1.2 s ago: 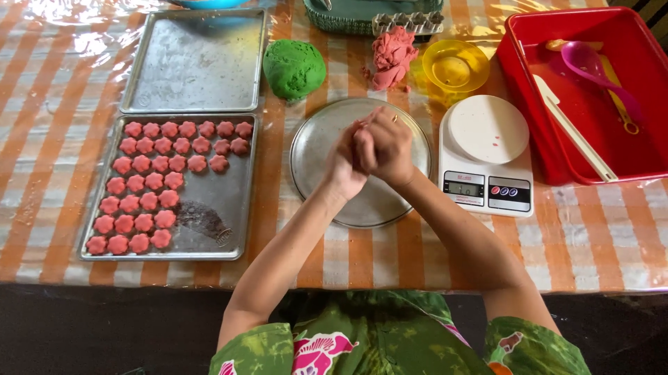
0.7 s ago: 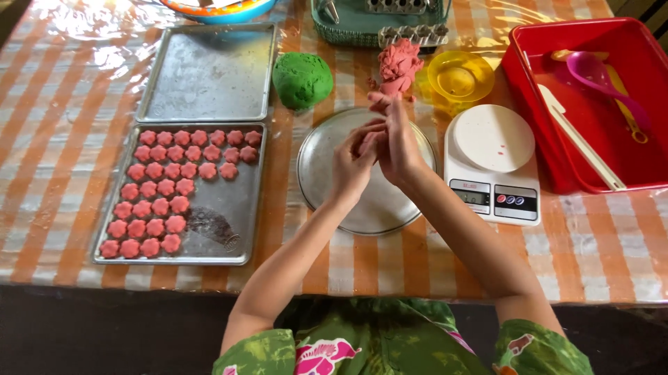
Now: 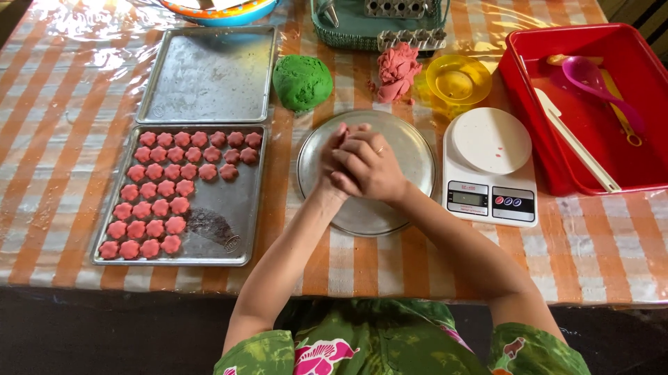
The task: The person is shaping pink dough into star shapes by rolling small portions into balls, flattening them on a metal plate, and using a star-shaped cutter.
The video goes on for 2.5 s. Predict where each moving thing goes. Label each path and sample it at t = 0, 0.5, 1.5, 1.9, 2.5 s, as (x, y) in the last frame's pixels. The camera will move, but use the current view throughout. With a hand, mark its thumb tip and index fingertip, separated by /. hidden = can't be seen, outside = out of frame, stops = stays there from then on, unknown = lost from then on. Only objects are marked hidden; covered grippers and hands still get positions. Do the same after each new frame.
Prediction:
small portion of pink dough: (350, 156) (428, 129) (507, 125) stops
left hand: (339, 122)/(350, 136) (353, 121)/(377, 107) (397, 106)/(381, 93) (387, 101)/(382, 105) (371, 94)/(374, 99)
right hand: (330, 173)/(331, 153) (424, 77)/(421, 111) (500, 81)/(500, 72) (444, 97)/(434, 87) (399, 105)/(395, 108)

